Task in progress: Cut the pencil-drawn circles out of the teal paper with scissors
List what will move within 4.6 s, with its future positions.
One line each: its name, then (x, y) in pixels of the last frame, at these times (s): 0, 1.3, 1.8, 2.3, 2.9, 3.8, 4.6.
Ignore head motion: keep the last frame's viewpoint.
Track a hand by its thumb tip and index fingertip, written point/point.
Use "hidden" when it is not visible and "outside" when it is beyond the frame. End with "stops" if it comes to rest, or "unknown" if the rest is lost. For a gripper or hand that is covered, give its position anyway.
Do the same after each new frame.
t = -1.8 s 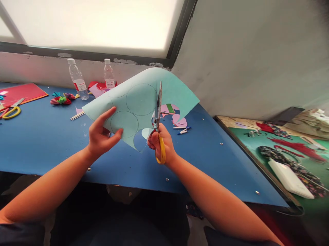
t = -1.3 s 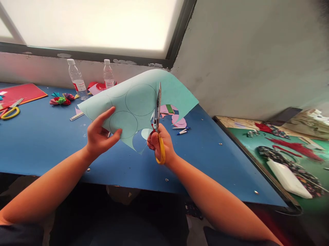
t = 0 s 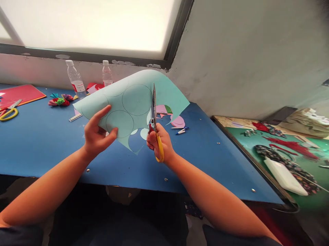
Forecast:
left hand: (118, 129)/(109, 107) (115, 125)/(108, 107) (115, 126)/(109, 108) (115, 125)/(105, 105) (114, 122)/(106, 106) (113, 121)/(105, 105) (111, 118)/(103, 102)

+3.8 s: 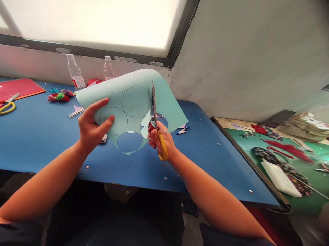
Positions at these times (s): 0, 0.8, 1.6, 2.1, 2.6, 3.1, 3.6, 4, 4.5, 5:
teal paper sheet with drawn circles: (134, 104) (134, 102) (133, 101) (128, 103) (126, 99) (136, 106) (133, 103) stops
scissors with red and yellow handles: (155, 123) (154, 123) (154, 123) (155, 123) (159, 127) (160, 129) stops
left hand: (114, 118)/(106, 101) (112, 115)/(104, 98) (113, 115)/(103, 97) (112, 117)/(102, 98) (117, 124)/(108, 103) (118, 126)/(107, 104) (116, 126)/(108, 103) (117, 126)/(108, 103) (116, 124)/(111, 103) (120, 127)/(109, 101)
right hand: (150, 129)/(150, 132) (150, 129)/(151, 131) (150, 129)/(151, 133) (151, 128)/(153, 133) (155, 136)/(151, 135) (155, 139)/(149, 136) (155, 139)/(153, 137) (156, 140)/(153, 138) (157, 140)/(151, 138) (158, 139)/(156, 138)

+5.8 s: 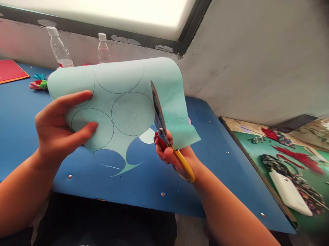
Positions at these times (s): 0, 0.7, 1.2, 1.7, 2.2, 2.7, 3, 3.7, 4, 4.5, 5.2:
teal paper sheet with drawn circles: (122, 103) (121, 103) (122, 105) (122, 103) (121, 109) (120, 105) (121, 106) (120, 109) stops
left hand: (99, 123)/(88, 97) (103, 129)/(91, 97) (103, 129)/(92, 97) (102, 129)/(91, 97) (100, 120)/(86, 94) (100, 123)/(90, 96) (101, 124)/(89, 96) (99, 122)/(87, 96) (97, 123)/(88, 97) (99, 123)/(85, 95) (98, 118)/(86, 94)

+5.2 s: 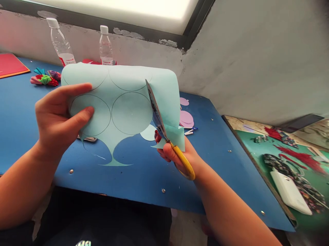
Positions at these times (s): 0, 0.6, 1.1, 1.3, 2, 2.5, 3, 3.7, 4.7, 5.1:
teal paper sheet with drawn circles: (122, 104) (121, 101) (121, 102) (120, 101) (119, 102) (118, 103) (117, 105) (115, 106) (100, 98) (103, 103)
scissors with red and yellow handles: (161, 131) (161, 132) (160, 132) (160, 132) (160, 133) (159, 133) (158, 134) (158, 135) (157, 138) (154, 147)
left hand: (99, 113)/(88, 88) (95, 112)/(88, 87) (94, 107)/(87, 88) (95, 107)/(87, 87) (98, 110)/(85, 87) (91, 103)/(83, 87) (90, 101)/(81, 86) (94, 104)/(81, 81) (81, 102)/(62, 80) unknown
right hand: (157, 146)/(155, 144) (157, 148)/(156, 147) (158, 147)/(158, 149) (159, 147)/(159, 151) (158, 147)/(158, 151) (158, 148)/(158, 152) (157, 148)/(162, 156) (153, 150)/(165, 154) (172, 136)/(158, 167) (167, 144)/(162, 175)

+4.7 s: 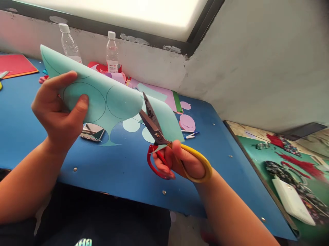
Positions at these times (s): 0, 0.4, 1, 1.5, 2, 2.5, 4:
teal paper sheet with drawn circles: (109, 99) (111, 104) (114, 111) (139, 99) (149, 90) (180, 76) (144, 105)
scissors with red and yellow handles: (161, 139) (158, 148) (158, 144) (160, 141) (158, 140) (153, 144) (151, 147)
right hand: (176, 138)/(161, 168) (172, 145)/(165, 175) (171, 146)/(156, 168) (163, 151)/(152, 154) (148, 154)/(152, 149) (139, 158)/(150, 149) (148, 160)/(138, 154)

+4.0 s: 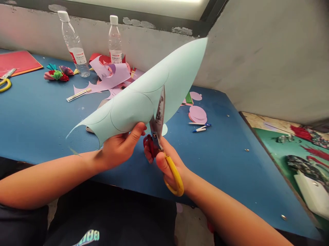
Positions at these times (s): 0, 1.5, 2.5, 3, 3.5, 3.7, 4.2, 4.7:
teal paper sheet with drawn circles: (150, 94) (165, 86) (164, 84) stops
left hand: (145, 122)/(147, 131) (149, 120)/(142, 131) (149, 121)/(144, 135) stops
right hand: (155, 153)/(144, 147) (152, 151)/(142, 145) (150, 151)/(139, 141) (149, 150)/(140, 143) (150, 151)/(140, 143) (150, 151)/(140, 143) (149, 151)/(141, 146) (149, 151)/(142, 145)

